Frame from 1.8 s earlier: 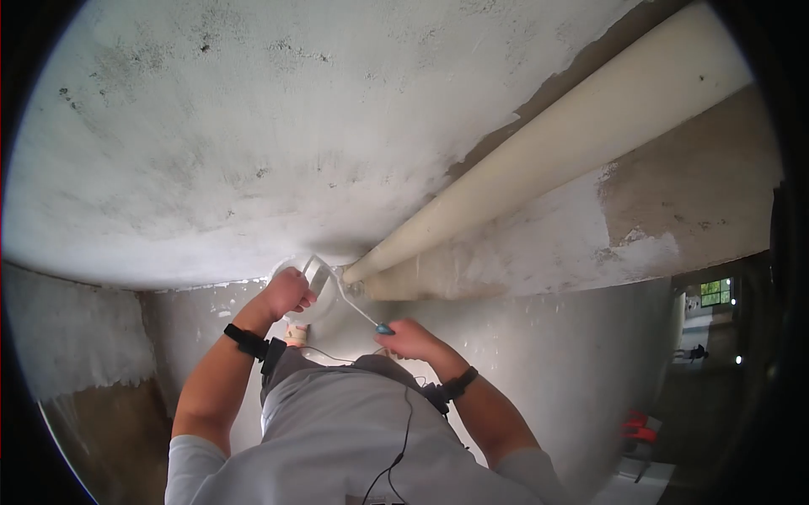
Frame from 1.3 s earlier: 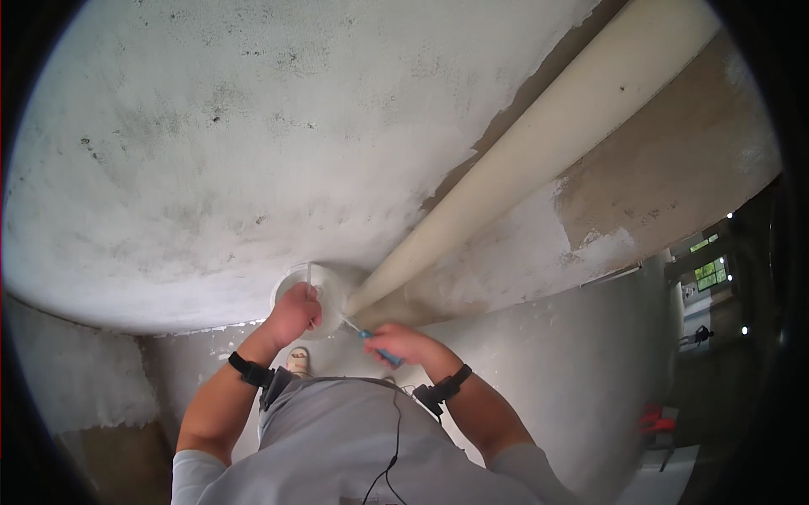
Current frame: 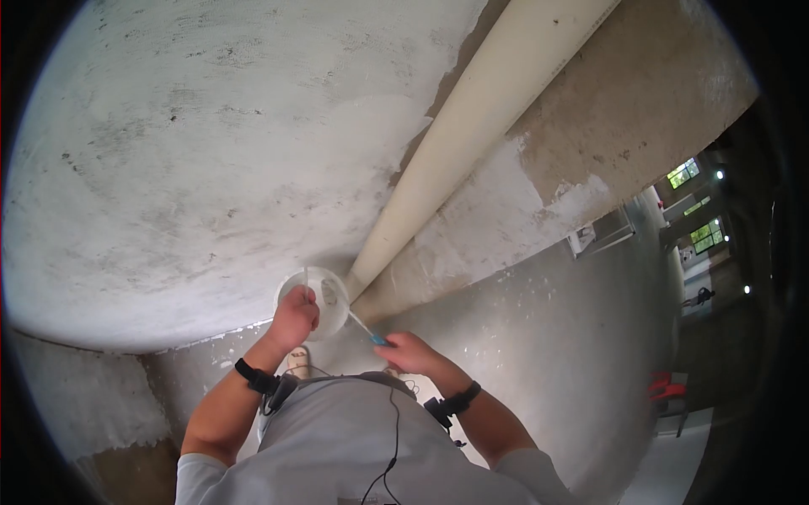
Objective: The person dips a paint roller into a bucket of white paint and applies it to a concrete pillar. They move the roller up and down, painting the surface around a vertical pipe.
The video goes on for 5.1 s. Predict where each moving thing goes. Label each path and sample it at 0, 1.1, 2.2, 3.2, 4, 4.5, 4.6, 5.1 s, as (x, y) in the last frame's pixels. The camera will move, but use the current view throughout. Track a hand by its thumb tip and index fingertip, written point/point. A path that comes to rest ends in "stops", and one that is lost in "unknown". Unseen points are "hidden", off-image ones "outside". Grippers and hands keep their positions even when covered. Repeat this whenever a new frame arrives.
white plastic paint bucket: (313, 303) (337, 308) (331, 301) (342, 301) (311, 308) (264, 321) (252, 331) (202, 386)
small paint roller with blue handle: (358, 321) (372, 326) (382, 322) (393, 329) (423, 325) (421, 311) (417, 306) (394, 277)
left hand: (315, 309)/(316, 303) (335, 317)/(337, 311) (334, 305)/(334, 299) (341, 308)/(341, 304) (306, 310)/(307, 304) (249, 328)/(249, 323) (235, 340)/(234, 336) (192, 382)/(192, 382)
right hand: (380, 349)/(388, 359) (378, 334)/(378, 348) (400, 362)/(403, 370) (404, 365)/(403, 376) (418, 364)/(419, 369) (419, 351)/(419, 356) (416, 344)/(417, 351) (386, 297)/(385, 309)

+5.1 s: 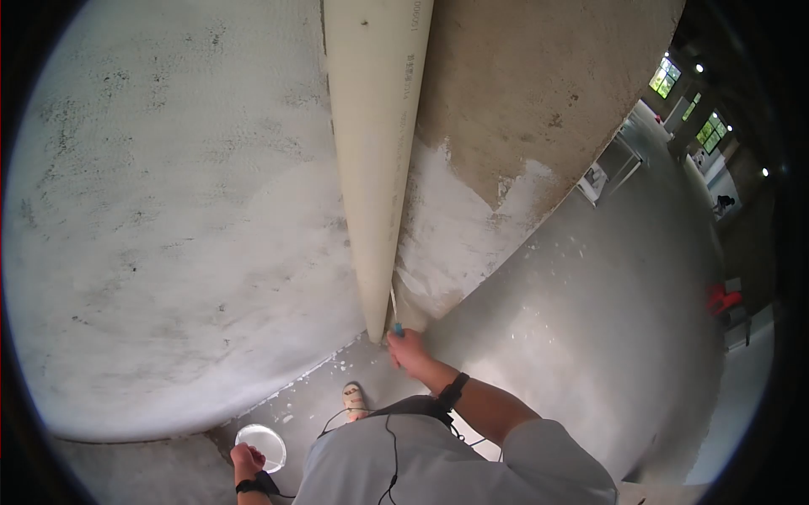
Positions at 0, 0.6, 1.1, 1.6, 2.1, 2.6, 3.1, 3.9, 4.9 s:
white plastic paint bucket: (260, 448) (262, 438) (259, 427) (252, 436) (261, 422) (256, 429) (258, 430) (259, 426) (266, 436)
small paint roller with blue handle: (394, 309) (428, 344) (427, 335) (402, 305) (438, 348) (403, 317) (411, 323) (420, 338) (430, 342)
left hand: (250, 447)/(250, 447) (252, 436)/(252, 437) (249, 428)/(249, 427) (244, 433)/(247, 434) (253, 424)/(253, 423) (249, 429)/(249, 428) (250, 430)/(252, 429) (253, 427)/(255, 425) (256, 433)/(258, 435)
right hand: (393, 331)/(396, 341) (424, 374)/(425, 386) (423, 367)/(424, 378) (402, 330)/(406, 344) (435, 383)/(441, 394) (399, 346)/(404, 358) (409, 353)/(416, 364) (417, 367)/(424, 377) (434, 374)/(441, 384)

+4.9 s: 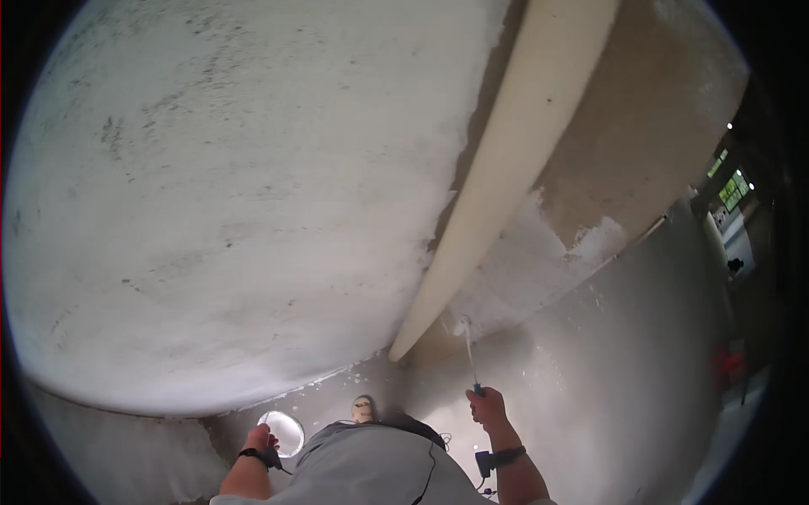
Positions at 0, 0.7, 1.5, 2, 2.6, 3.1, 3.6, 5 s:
white plastic paint bucket: (281, 434) (275, 424) (272, 464) (277, 461) (266, 462) (262, 457) (273, 460) (270, 470)
small paint roller with blue handle: (471, 362) (492, 364) (478, 324) (504, 355) (505, 344) (488, 309) (517, 369) (494, 349)
left hand: (270, 430)/(272, 432) (262, 419)/(264, 419) (251, 450)/(254, 450) (256, 455)/(260, 457) (242, 451)/(248, 453) (246, 451)/(254, 449) (246, 445)/(255, 448) (249, 457)/(254, 459)
right hand: (471, 392)/(476, 402) (487, 399)/(489, 412) (479, 353)/(481, 364) (503, 392)/(501, 400) (502, 383)/(503, 392) (489, 340)/(493, 353) (518, 409)/(520, 419) (497, 378)/(499, 390)

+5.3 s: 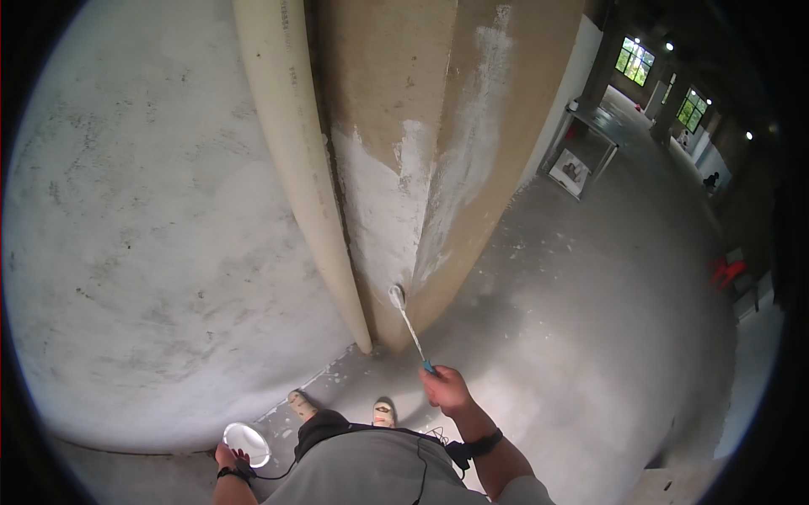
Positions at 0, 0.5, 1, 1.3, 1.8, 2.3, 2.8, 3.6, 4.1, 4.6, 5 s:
white plastic paint bucket: (247, 446) (248, 455) (250, 482) (254, 479) (245, 449) (242, 456) (245, 461) (239, 451) (228, 448) (240, 451) (247, 442)
small paint roller with blue handle: (415, 338) (390, 315) (362, 297) (382, 311) (426, 347) (442, 337) (419, 349) (384, 318) (358, 296) (387, 320) (405, 338)
left hand: (226, 443)/(231, 444) (224, 449)/(229, 451) (227, 483)/(229, 484) (230, 474)/(236, 475) (223, 444)/(228, 446) (218, 446)/(225, 449) (219, 455)/(227, 457) (211, 444)/(220, 446) (202, 442)/(210, 445) (214, 442)/(223, 444) (223, 436)/(229, 437)
right hand: (425, 371)/(433, 382) (398, 345)/(405, 356) (365, 322)/(372, 332) (389, 339)/(397, 348) (431, 379)/(438, 388) (438, 365)/(442, 375) (420, 386)/(423, 391) (386, 351)/(392, 360) (358, 320)/(365, 328) (391, 350)/(398, 361) (408, 371)/(414, 379)

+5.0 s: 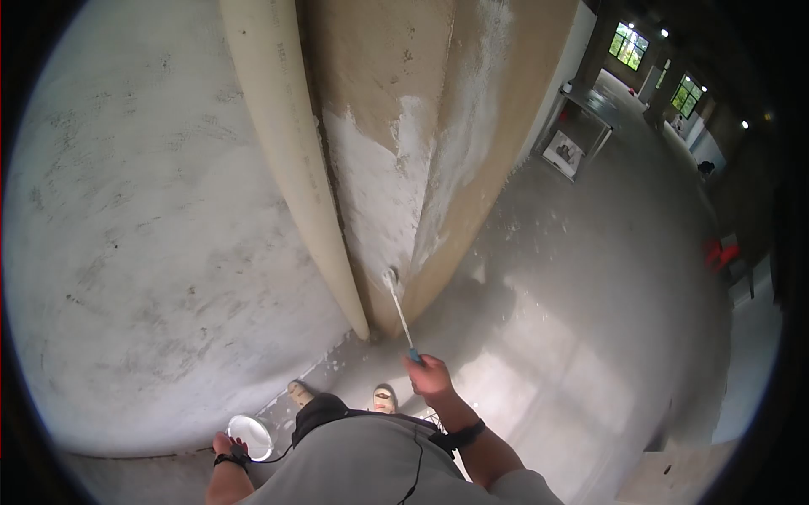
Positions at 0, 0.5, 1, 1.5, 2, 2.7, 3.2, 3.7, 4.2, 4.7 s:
white plastic paint bucket: (249, 438) (243, 453) (249, 472) (251, 453) (245, 448) (232, 447) (241, 434) (251, 458) (240, 449) (249, 447)
small paint roller with blue handle: (404, 324) (378, 292) (354, 276) (394, 310) (373, 289) (360, 280) (390, 303) (381, 287) (357, 263) (399, 306)
left hand: (225, 433)/(231, 434) (219, 449)/(227, 450) (224, 470)/(233, 470) (224, 448)/(235, 449) (216, 441)/(225, 442) (205, 439)/(216, 440) (216, 433)/(222, 435) (223, 450)/(231, 452) (214, 446)/(222, 447) (222, 438)/(230, 441)
right hand: (409, 359)/(415, 367) (386, 323)/(392, 336) (357, 302)/(364, 315) (400, 339)/(405, 353) (379, 320)/(383, 335) (361, 306)/(366, 320) (397, 336)/(406, 348) (387, 319)/(393, 331) (364, 294)/(370, 307) (406, 335)/(411, 348)

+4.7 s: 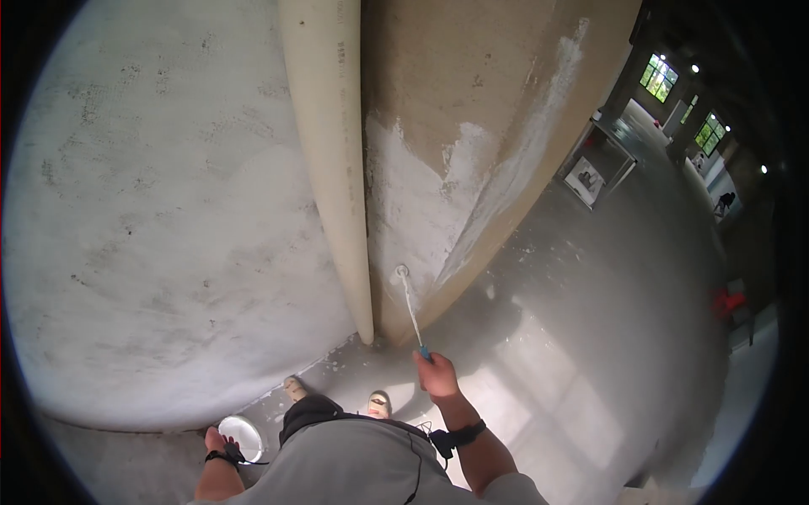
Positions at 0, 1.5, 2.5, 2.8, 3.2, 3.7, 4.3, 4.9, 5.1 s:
white plastic paint bucket: (240, 439) (241, 469) (226, 465) (240, 485) (272, 485) (245, 459) (272, 498) (271, 486) (251, 452)
small paint roller with blue handle: (416, 323) (411, 332) (375, 307) (378, 313) (390, 314) (413, 346) (381, 316) (404, 334) (410, 343)
left hand: (214, 427)/(222, 431) (205, 460)/(215, 465) (196, 460)/(202, 466) (222, 483)/(225, 485) (244, 483)/(251, 486) (229, 457)/(232, 460) (253, 498)/(258, 500) (250, 484)/(256, 486) (239, 458)/(244, 459)
right hand: (420, 353)/(423, 366) (417, 362)/(421, 370) (374, 328)/(378, 336) (376, 329)/(382, 335) (393, 341)/(399, 352) (415, 373)/(418, 378) (378, 330)/(386, 333) (408, 359)/(415, 363) (412, 370)/(419, 374)

